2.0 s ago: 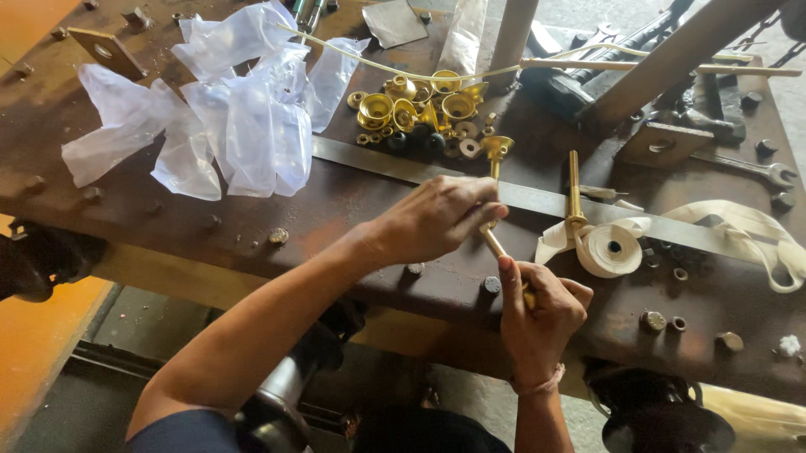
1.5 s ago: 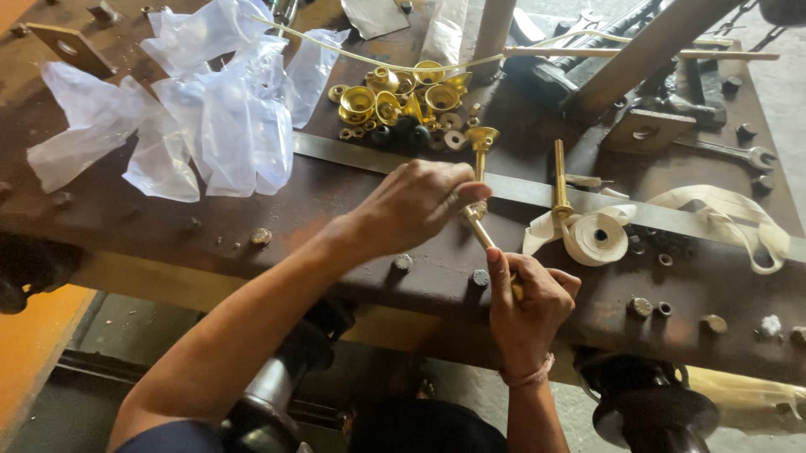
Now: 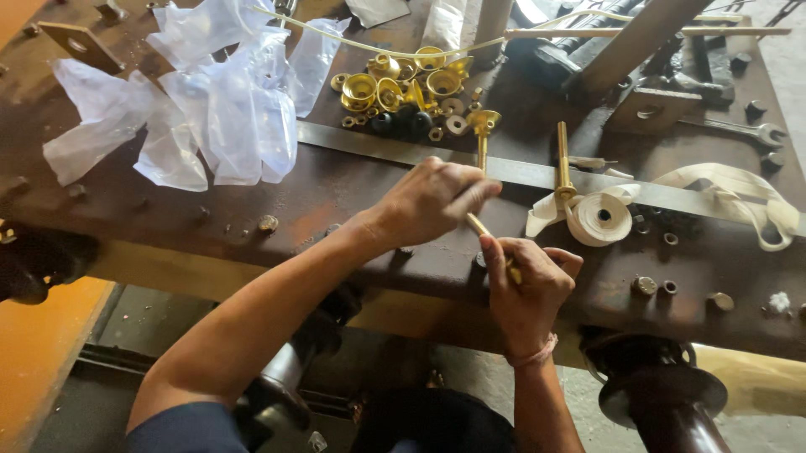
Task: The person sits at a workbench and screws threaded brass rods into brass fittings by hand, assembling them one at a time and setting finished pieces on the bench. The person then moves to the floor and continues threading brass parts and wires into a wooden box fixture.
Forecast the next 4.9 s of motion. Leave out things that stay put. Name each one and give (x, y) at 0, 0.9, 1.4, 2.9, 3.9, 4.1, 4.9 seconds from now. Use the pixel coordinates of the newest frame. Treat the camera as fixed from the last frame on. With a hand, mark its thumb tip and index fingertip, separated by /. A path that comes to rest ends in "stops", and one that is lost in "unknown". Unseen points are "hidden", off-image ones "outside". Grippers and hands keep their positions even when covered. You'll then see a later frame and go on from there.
small brass nut: hidden (480, 197) (470, 196) hidden (463, 203) hidden hidden
left hand: (489, 189)/(482, 198) (422, 159)/(428, 145) (429, 162)/(436, 159) (491, 197)/(479, 195) (473, 194)/(472, 194) (478, 198)/(476, 196) (490, 196)/(477, 196)

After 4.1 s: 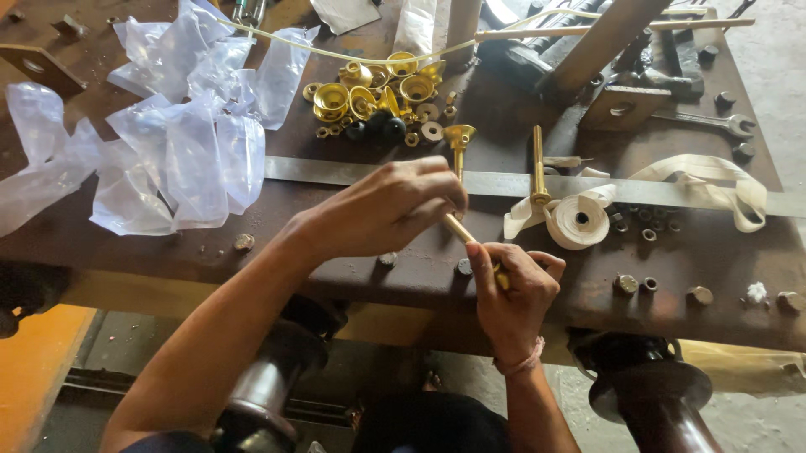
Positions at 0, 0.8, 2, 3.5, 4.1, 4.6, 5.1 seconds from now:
threaded brass rod: (465, 235) (470, 233) (461, 226) (498, 263) (491, 245) (508, 196) (454, 166)
threaded brass rod: (458, 164) (458, 164) (458, 164) (458, 164) (458, 164) (458, 164) (470, 149)
brass cup fitting: hidden hidden hidden (461, 263) hidden hidden (341, 151)
left hand: (456, 204)/(455, 201) (467, 201)/(455, 201) (443, 165)/(435, 176) (486, 287)/(491, 232) (358, 157)/(353, 111) (390, 157)/(381, 129) (468, 164)/(472, 119)
right hand: (470, 244)/(477, 250) (472, 241)/(480, 247) (472, 241)/(481, 246) (499, 255)/(497, 255) (544, 253)/(536, 256) (501, 226)/(522, 213) (501, 221)/(525, 222)

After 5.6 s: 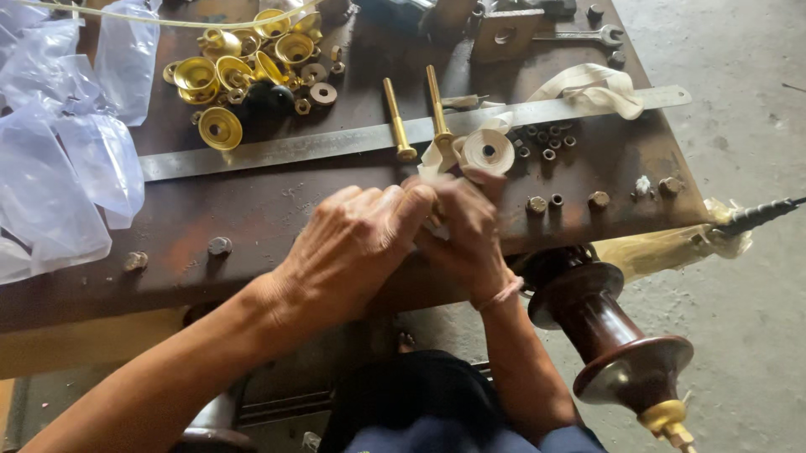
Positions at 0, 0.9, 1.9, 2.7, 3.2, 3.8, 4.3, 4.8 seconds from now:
threaded brass rod: (428, 208) (419, 195) (398, 193) (390, 196) (396, 193) (383, 201) (391, 190) (393, 189)
brass cup fitting: (392, 128) (446, 228) (436, 225) (433, 226) (434, 227) (426, 227) (431, 219) (435, 219)
left hand: (398, 234)/(418, 196) (408, 170)/(394, 162) (378, 175)/(372, 172) (366, 160)/(351, 178) (384, 163)/(379, 166) (382, 147)/(385, 158) (379, 144)/(383, 152) (382, 143)/(351, 178)
right hand: (394, 216)/(416, 188) (402, 199)/(415, 207) (399, 198)/(407, 205) (393, 203)/(407, 207) (396, 198)/(407, 205) (393, 198)/(404, 205) (398, 195)/(409, 197) (399, 195)/(411, 200)

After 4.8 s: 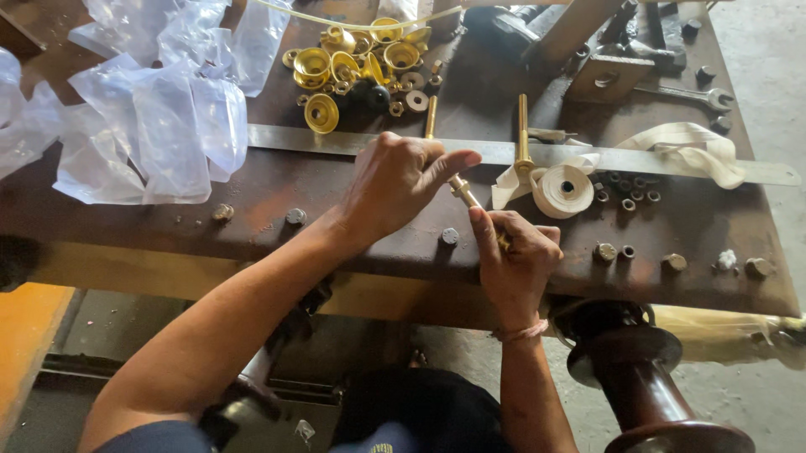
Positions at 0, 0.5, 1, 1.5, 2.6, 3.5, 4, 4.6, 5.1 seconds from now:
threaded brass rod: (472, 203) (471, 201) (471, 200) (461, 221) (467, 209) (467, 208) (471, 217) (467, 211) (472, 203)
brass cup fitting: (504, 242) (502, 242) (504, 243) (487, 253) (498, 248) stops
left hand: (470, 158)/(430, 184) (468, 148)/(441, 167) (389, 112)/(380, 102) (474, 163)/(452, 173) (456, 172)/(451, 173) (411, 143)/(417, 119) (455, 183)/(439, 209) (452, 174)/(447, 200) (435, 156)/(423, 200)

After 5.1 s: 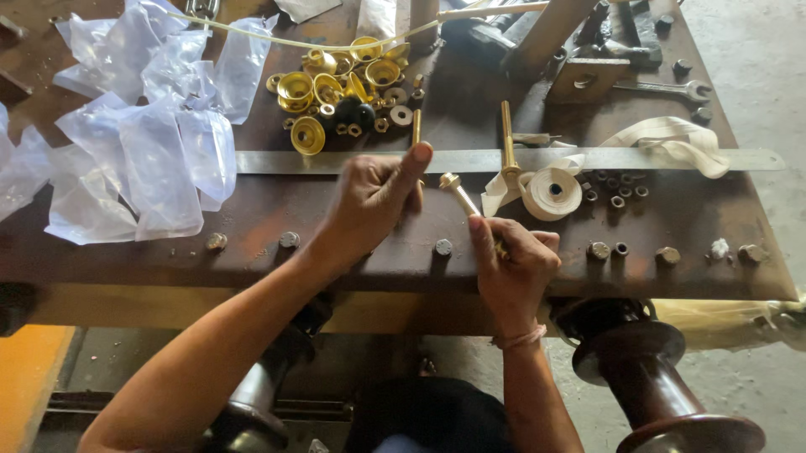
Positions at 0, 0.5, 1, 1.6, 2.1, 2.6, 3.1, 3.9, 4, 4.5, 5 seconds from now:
threaded brass rod: (417, 131) (417, 131) (417, 131) (417, 131) (417, 131) (417, 131) (417, 131) (417, 131) (417, 131) (417, 131) (489, 161)
threaded brass rod: (467, 205) (449, 244) (451, 229) (461, 218) (452, 214) (453, 216) (473, 225) (506, 232) (526, 223) (484, 209) (472, 223)
brass cup fitting: (500, 250) (491, 254) (481, 259) (492, 253) (491, 254) (490, 253) (499, 237) (448, 227) (412, 185) (380, 162) (350, 140)
small brass nut: (450, 182) hidden hidden hidden (425, 191) hidden hidden hidden hidden hidden hidden
left hand: (427, 162)/(418, 206) (464, 181)/(445, 182) (456, 182)/(440, 182) (449, 189)/(442, 186) (440, 171)/(426, 182) (389, 135)/(379, 123) (452, 217)/(450, 211) (442, 213)/(456, 191) (396, 173)/(413, 159) (364, 156)/(381, 130) (449, 159)/(455, 147)
right hand: (470, 219)/(478, 224) (454, 236)/(467, 237) (450, 238)/(465, 238) (461, 229)/(474, 229) (459, 230)/(473, 230) (460, 226)/(472, 227) (490, 235)/(521, 213) (557, 230)/(551, 239) (587, 226)/(571, 233) (498, 223)/(508, 218) (483, 227)/(493, 231)

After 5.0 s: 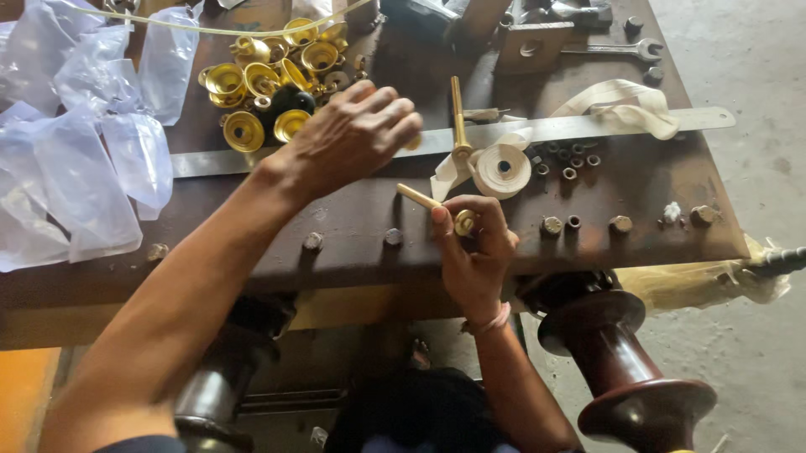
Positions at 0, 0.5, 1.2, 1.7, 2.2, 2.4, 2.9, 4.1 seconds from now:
threaded brass rod: (412, 138) (335, 319) outside outside outside outside outside outside
threaded brass rod: (427, 203) (425, 205) (466, 349) outside outside outside outside outside
threaded brass rod: (458, 115) (458, 126) outside outside outside outside outside outside
left hand: (403, 138)/(408, 125) (439, 124)/(453, 109) outside outside outside outside outside outside
right hand: (438, 206)/(450, 209) (433, 206)/(444, 209) (500, 367)/(490, 347) outside outside outside outside outside

